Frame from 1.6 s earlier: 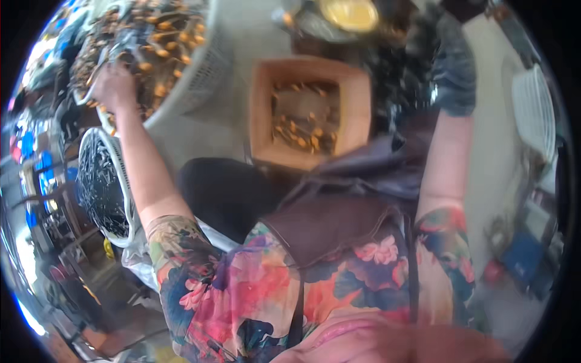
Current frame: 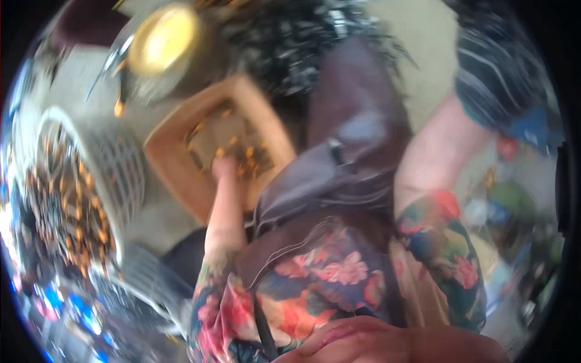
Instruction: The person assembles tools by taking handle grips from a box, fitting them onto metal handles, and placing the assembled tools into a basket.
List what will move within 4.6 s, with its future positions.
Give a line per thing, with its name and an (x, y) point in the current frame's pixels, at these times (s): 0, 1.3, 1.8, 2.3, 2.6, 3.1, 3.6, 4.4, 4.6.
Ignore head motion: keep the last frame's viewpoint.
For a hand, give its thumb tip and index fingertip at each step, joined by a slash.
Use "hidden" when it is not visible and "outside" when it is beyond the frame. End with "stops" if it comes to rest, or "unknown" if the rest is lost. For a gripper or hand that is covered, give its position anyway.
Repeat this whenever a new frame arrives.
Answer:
black metal shears: hidden outside (141, 84) (178, 23) (187, 24) (182, 33) (172, 61) (168, 55) (173, 14)
black and orange handle grip: hidden (151, 118) (98, 144) (152, 92) (162, 84) (130, 100) (134, 103) (112, 110) (134, 6)
black and orange handle grip: hidden (131, 136) (93, 166) (146, 109) (154, 101) (131, 122) (133, 124) (120, 138) (120, 131)
left hand: (233, 155)/(226, 158) (132, 124)/(140, 92) (96, 149)/(94, 127) (141, 90)/(141, 83) (150, 83)/(150, 75) (113, 108)/(120, 97) (113, 109)/(125, 96) (93, 119)/(96, 112) (90, 125)/(99, 107)

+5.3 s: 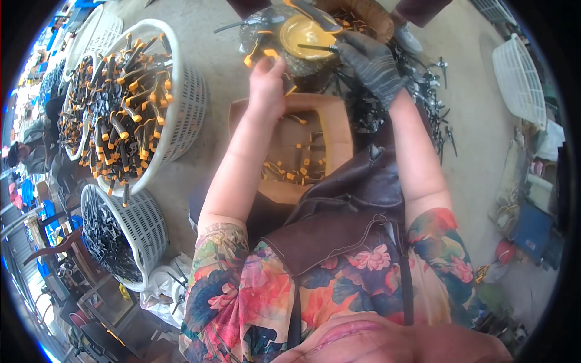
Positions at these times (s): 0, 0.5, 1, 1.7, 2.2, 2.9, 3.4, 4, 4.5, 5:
black metal shears: (350, 47) (355, 51) (352, 64) (328, 75) (320, 67) (135, 104) hidden hidden hidden hidden
black and orange handle grip: (313, 15) (343, 10) (339, 17) (299, 33) (291, 25) hidden hidden hidden hidden hidden
black and orange handle grip: (280, 71) (289, 68) (268, 66) (292, 77) (293, 90) hidden hidden hidden hidden hidden
black and orange handle grip: hidden hidden hidden hidden hidden hidden hidden hidden (290, 125) (317, 105)
black and orange handle grip: hidden hidden hidden hidden hidden hidden hidden hidden (278, 133) (299, 118)
left hand: (277, 57)/(279, 57) (279, 58)/(280, 52) (246, 58)/(261, 54) (284, 66)/(277, 70) (288, 102)/(279, 85) (161, 93)/(153, 90) (295, 157)/(288, 154) (310, 154)/(309, 149) (295, 133)/(298, 131) (309, 95)/(315, 94)
right hand: (341, 47)/(342, 34) (354, 42)/(347, 42) (360, 58)/(352, 46) (324, 72)/(323, 57) (329, 58)/(316, 60) (376, 29)/(356, 18) unknown

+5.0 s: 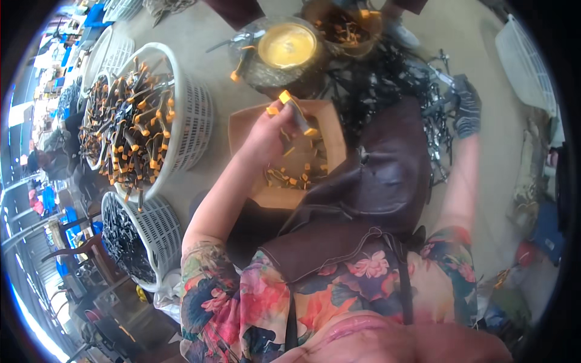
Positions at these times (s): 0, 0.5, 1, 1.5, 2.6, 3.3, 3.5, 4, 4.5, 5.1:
black metal shears: (447, 82) (347, 29) (320, 48) (325, 47) (293, 67) (297, 42) (299, 43) (333, 62) (311, 45) (328, 45)
black and orange handle grip: (298, 113) (273, 92) (274, 79) (266, 78) (267, 75) (245, 64) (244, 67) (299, 43) (284, 5) (308, 4)
black and orange handle grip: (281, 127) (266, 114) (266, 94) (259, 94) (261, 98) (230, 84) (226, 85) (243, 85) (229, 81) (241, 81)
left hand: (288, 105)/(295, 102) (262, 85)/(268, 79) (263, 75)/(257, 68) (254, 70)/(256, 68) (252, 71)/(249, 73) (226, 66)/(226, 69) (226, 66)/(222, 69) (238, 73)/(238, 70) (219, 77)/(228, 69) (237, 69)/(227, 64)
right hand: (450, 79)/(447, 80) (377, 21)/(346, 13) (314, 50)/(311, 41) (333, 39)/(328, 42) (296, 65)/(294, 54) (313, 56)/(308, 19) (302, 62)/(308, 17) (315, 53)/(305, 32) (313, 39)/(311, 29) (327, 38)/(327, 25)

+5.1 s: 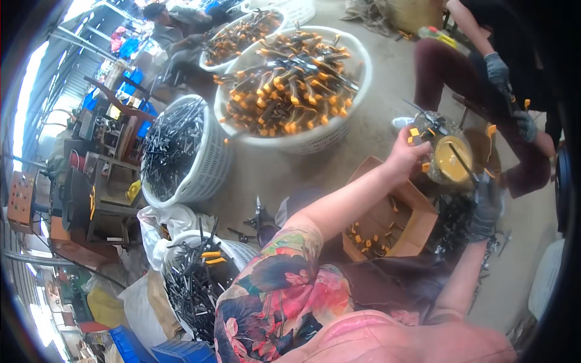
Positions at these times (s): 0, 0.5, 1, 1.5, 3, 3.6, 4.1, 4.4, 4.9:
black metal shears: (478, 183) (474, 176) (467, 185) (474, 193) (427, 215) (403, 244) (398, 248) (398, 248) (408, 238)
black and orange handle grip: (490, 150) (479, 141) (466, 148) (487, 153) (437, 175) (409, 210) (407, 215) (407, 214) (414, 203)
black and orange handle grip: (419, 150) (411, 146) (428, 168) (418, 151) (396, 197) (378, 238) (376, 243) (376, 244) (383, 236)
left hand: (428, 143)/(419, 129) (416, 141)/(414, 132) (429, 163)/(427, 151) (412, 139)/(418, 142) (398, 194)/(391, 187) (380, 238)/(379, 231) (381, 246)/(377, 240) (382, 244)/(378, 239) (386, 238)/(385, 232)
right hand: (482, 180)/(486, 171) (481, 175)/(481, 169) (468, 183)/(470, 174) (480, 187)/(481, 177) (429, 215)/(425, 210) (404, 246)/(403, 251) (400, 247)/(401, 252) (401, 246)/(402, 252) (411, 233)/(407, 232)

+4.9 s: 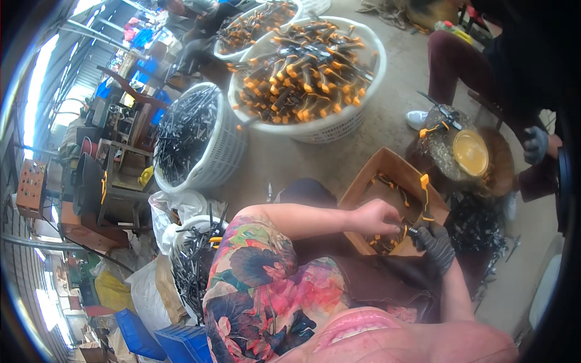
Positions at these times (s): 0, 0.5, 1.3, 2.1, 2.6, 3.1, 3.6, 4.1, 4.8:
black metal shears: (418, 233) (417, 236) (418, 237) (430, 237) (442, 198) (249, 109) (256, 107) hidden hidden
black and orange handle grip: (426, 198) (424, 200) (407, 202) (414, 209) (422, 153) hidden hidden hidden hidden
black and orange handle grip: (393, 230) (394, 234) (388, 231) (404, 251) (410, 205) hidden hidden hidden hidden
left hand: (396, 232)/(395, 226) (401, 233)/(395, 228) (411, 203)/(408, 187) (412, 183)/(413, 198) (403, 217)/(403, 202) (265, 120)/(259, 123) (268, 107)/(258, 106) (372, 199)/(368, 197) (369, 212)/(360, 208)
right hand: (421, 229)/(418, 227) (420, 230)/(414, 232) (417, 229)/(418, 223) (437, 219)/(435, 220) (468, 194)/(459, 185) (487, 199)/(479, 184) (481, 208)/(474, 192) (492, 247)/(488, 222) (494, 275)/(496, 242)

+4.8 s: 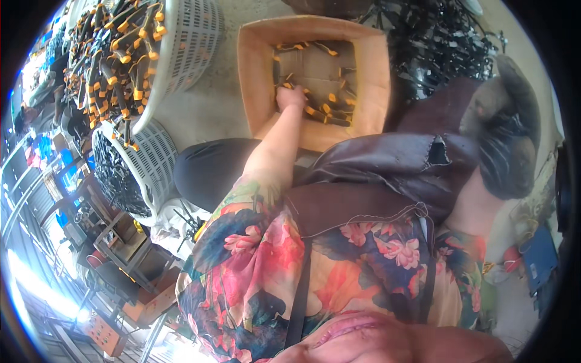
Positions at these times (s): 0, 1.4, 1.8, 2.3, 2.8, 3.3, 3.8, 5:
pair of black and orange handle grips: (290, 87) (314, 80) (233, 49) (257, 38) (257, 41) (255, 38) (262, 33) outside
black metal shears: hidden hidden hidden hidden hidden hidden (548, 125) outside
left hand: (301, 86)/(290, 89) (301, 61)/(312, 59) (222, 43)/(224, 26) (250, 29)/(248, 14) (251, 32)/(249, 16) (248, 29)/(246, 13) (264, 26)/(268, 8) outside
right hand: (527, 149)/(501, 64) (349, 76)/(338, 49) (484, 54)/(485, 47) (491, 97)/(495, 96) (497, 109)/(502, 110) (503, 122)/(507, 124) (529, 135)/(530, 130) outside

